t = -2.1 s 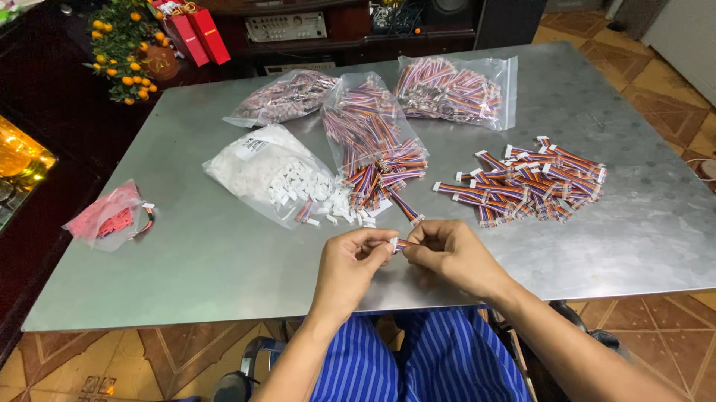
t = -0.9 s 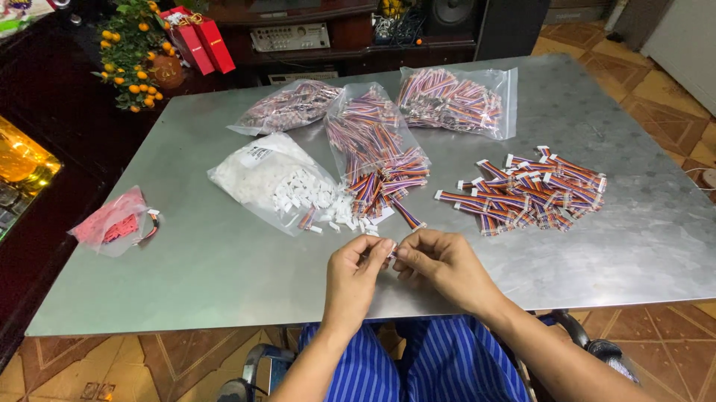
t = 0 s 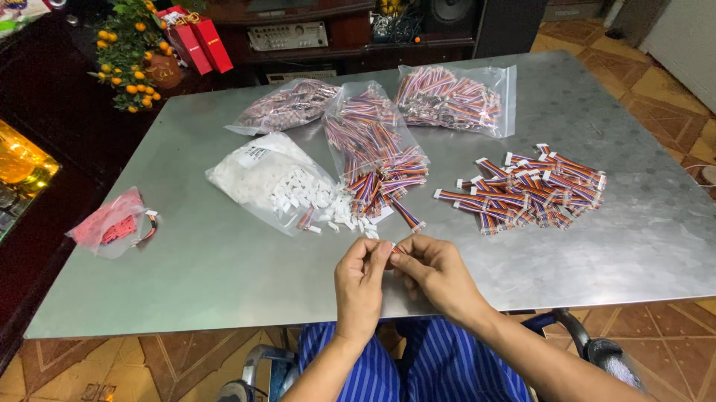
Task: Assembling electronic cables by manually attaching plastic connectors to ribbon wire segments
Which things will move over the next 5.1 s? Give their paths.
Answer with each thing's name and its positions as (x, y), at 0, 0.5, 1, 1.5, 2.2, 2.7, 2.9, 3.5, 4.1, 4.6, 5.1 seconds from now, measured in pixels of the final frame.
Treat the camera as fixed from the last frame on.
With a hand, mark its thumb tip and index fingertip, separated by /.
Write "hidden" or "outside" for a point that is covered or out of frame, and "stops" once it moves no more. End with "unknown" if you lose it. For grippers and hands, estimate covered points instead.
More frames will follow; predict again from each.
multicolored ribbon cable with white connector: (399, 251) (453, 197) hidden hidden hidden hidden hidden hidden hidden hidden hidden
multicolored ribbon cable: (407, 216) (407, 216) (409, 205) (404, 216) (409, 227) (417, 246) (416, 249) (403, 281) (392, 255) (433, 210) (412, 227)
left hand: (387, 244)/(388, 263) (374, 235)/(383, 232) (382, 245)/(385, 240) (392, 242)/(401, 237) (397, 259)/(396, 273) (413, 268)/(414, 277) (414, 272)/(412, 284) (398, 254)/(384, 263) (388, 245)/(385, 251) (342, 241)/(343, 233) (371, 241)/(362, 239)
right hand: (392, 253)/(400, 267) (448, 205)/(446, 207) (419, 215)/(424, 210) (408, 221)/(408, 208) (397, 249)/(402, 257) (411, 238)/(419, 248) (408, 242)/(418, 255) (389, 267)/(405, 281) (391, 256)/(393, 264) (432, 211)/(433, 217) (407, 228)/(408, 234)

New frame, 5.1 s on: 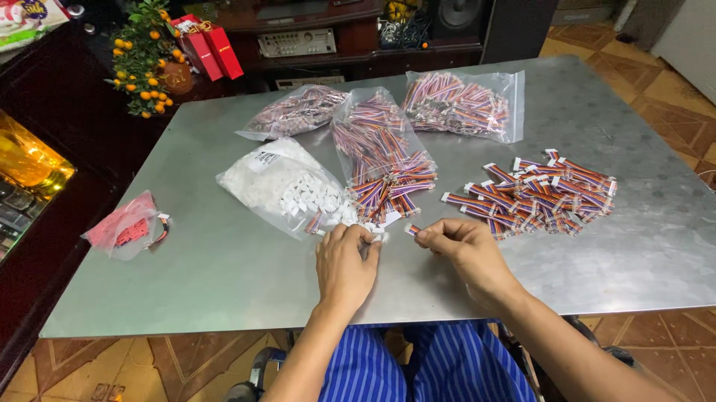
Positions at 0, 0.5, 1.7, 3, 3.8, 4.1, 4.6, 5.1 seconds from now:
multicolored ribbon cable: (418, 233) (414, 243) (408, 253) stops
small white plastic connector: (367, 236) (388, 244) (398, 249) stops
left hand: (378, 247)/(368, 245) (390, 251)/(385, 232) (394, 250)/(398, 239) (393, 250)/(398, 241) (394, 252)/(400, 242) stops
right hand: (414, 234)/(415, 240) (415, 247)/(416, 252) (411, 254)/(413, 263) (412, 256)/(411, 265) (414, 255)/(414, 267) (417, 257)/(417, 267) (411, 254)/(411, 264) (408, 266)/(415, 272)

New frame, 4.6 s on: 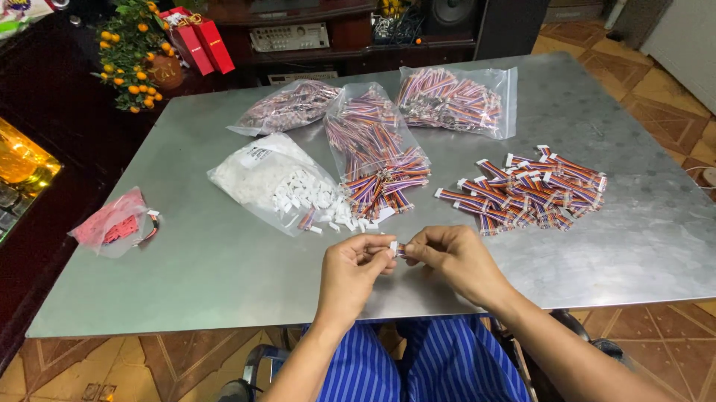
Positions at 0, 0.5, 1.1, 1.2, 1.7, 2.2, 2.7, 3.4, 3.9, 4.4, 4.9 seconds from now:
multicolored ribbon cable: (406, 250) (407, 251) (408, 251) (407, 251) (404, 251) (395, 251) (393, 251) (391, 250) (466, 203) (474, 214) (484, 227)
small white plastic connector: (394, 249) (394, 248) (394, 248) (393, 247) (394, 249) (387, 238) (387, 238) (387, 238) (412, 231) (435, 224) (457, 218)
multicolored ribbon cable: hidden hidden hidden hidden hidden hidden hidden hidden hidden (398, 182) (391, 230)
left hand: (391, 255)/(394, 241) (391, 252)/(394, 238) (391, 251)/(393, 237) (391, 252)/(393, 239) (391, 250)/(394, 240) (388, 241)/(395, 249) (386, 239)/(388, 257) (381, 239)/(384, 258) (376, 238)/(378, 236) (373, 238)/(376, 239) (396, 245)/(407, 240)
right hand: (406, 249)/(406, 259) (403, 260)/(410, 267) (403, 261)/(408, 265) (397, 261)/(404, 266) (398, 256)/(404, 262) (398, 248)/(397, 258) (396, 248)/(398, 260) (393, 253)/(400, 270) (453, 182)/(457, 180) (411, 190)/(410, 189) (398, 260)/(392, 249)

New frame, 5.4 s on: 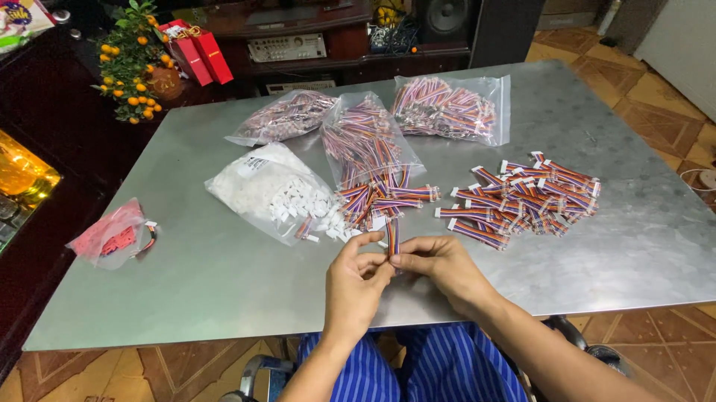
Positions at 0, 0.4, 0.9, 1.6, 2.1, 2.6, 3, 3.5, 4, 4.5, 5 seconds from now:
multicolored ribbon cable: (393, 239) (408, 245) (401, 242) (411, 268) (404, 284) (389, 257) (395, 247) (399, 248) (394, 253) (400, 255) (403, 256)
small white plastic connector: hidden hidden (313, 239) (313, 239) (313, 239) (313, 239) (316, 240) (372, 245) (383, 247) (390, 253) (393, 255)
left hand: (395, 262)/(385, 239) (396, 266)/(396, 262) (397, 265)/(402, 268) (396, 267)/(399, 251) (397, 261)/(396, 264) (382, 252)/(381, 249) (313, 245)/(316, 242) (376, 251)/(370, 245) (381, 246)/(385, 237) (385, 251)/(389, 243) (388, 261)/(391, 244)
right hand: (393, 261)/(390, 261) (398, 247)/(415, 260) (397, 261)/(395, 261) (399, 255)/(410, 268) (390, 268)/(403, 282) (390, 257)/(393, 265) (396, 252)/(398, 259) (398, 251)/(400, 258) (396, 254)/(398, 264) (401, 254)/(402, 266) (403, 258)/(407, 269)

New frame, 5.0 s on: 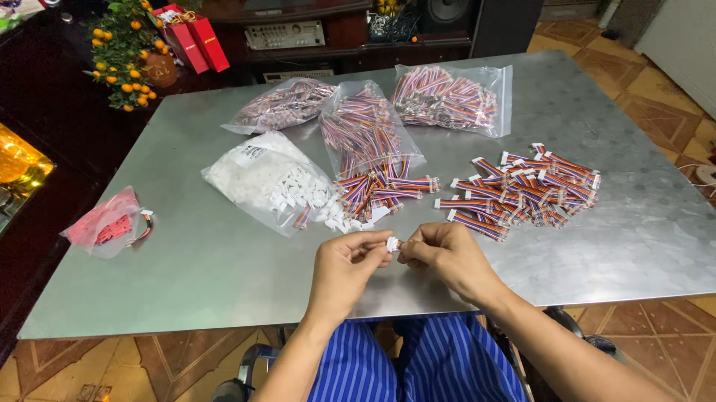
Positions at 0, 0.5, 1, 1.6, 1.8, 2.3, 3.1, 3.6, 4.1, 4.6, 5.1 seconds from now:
multicolored ribbon cable: (403, 246) (399, 247) (395, 247) (398, 246) (394, 243) (391, 252) (391, 246) (389, 249) (403, 260) stops
small white plastic connector: (393, 245) (389, 246) (388, 245) (386, 243) (384, 240) (381, 235) (380, 236) (382, 237) stops
left hand: (387, 251)/(390, 234) (386, 252)/(390, 238) (382, 252)/(390, 239) (383, 247)/(388, 233) (377, 236)/(386, 234) (384, 242)/(388, 253) (379, 236)/(380, 255) (377, 236)/(380, 256) (385, 244)/(387, 225) (387, 249)/(391, 228) (387, 249)/(393, 228)
right hand: (402, 248)/(406, 259) (399, 248)/(398, 254) (394, 249)/(395, 256) (394, 254)/(400, 259) (390, 251)/(394, 255) (391, 245)/(394, 258) (386, 252)/(390, 260) (388, 249)/(394, 262) (394, 245)/(394, 251) (392, 251)/(393, 257) (388, 260)/(394, 262)

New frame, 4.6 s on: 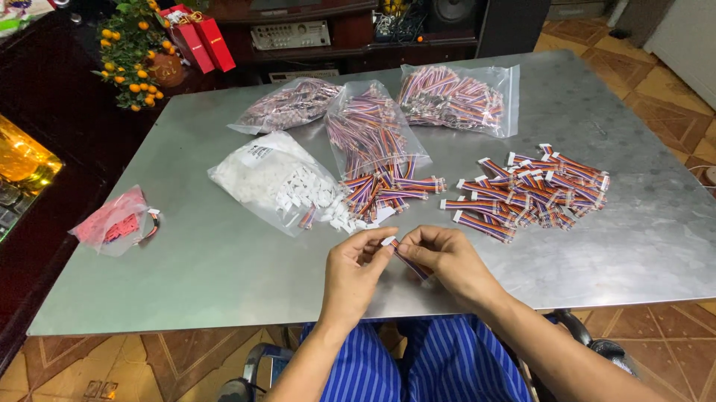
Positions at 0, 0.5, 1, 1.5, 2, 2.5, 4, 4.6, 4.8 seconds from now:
multicolored ribbon cable: (409, 260) (409, 264) (412, 268) (394, 249) (451, 183) hidden hidden hidden hidden
multicolored ribbon cable: (420, 184) (420, 184) (420, 184) (420, 184) (420, 184) (417, 182) (363, 219) (405, 229) (403, 231)
left hand: (392, 248)/(396, 227) (392, 249)/(398, 228) (394, 250)/(401, 230) (385, 240)/(393, 241) (387, 244)/(388, 239) (385, 245)/(390, 243) (371, 240)/(373, 238) (402, 256)/(404, 257) (401, 259)/(401, 261)
right hand: (397, 251)/(398, 257) (393, 259)/(399, 262) (395, 258)/(402, 262) (394, 252)/(396, 261) (439, 185)/(436, 167) (431, 190)/(429, 179) (450, 198)/(453, 187) (400, 248)/(402, 252) (397, 252)/(401, 253)

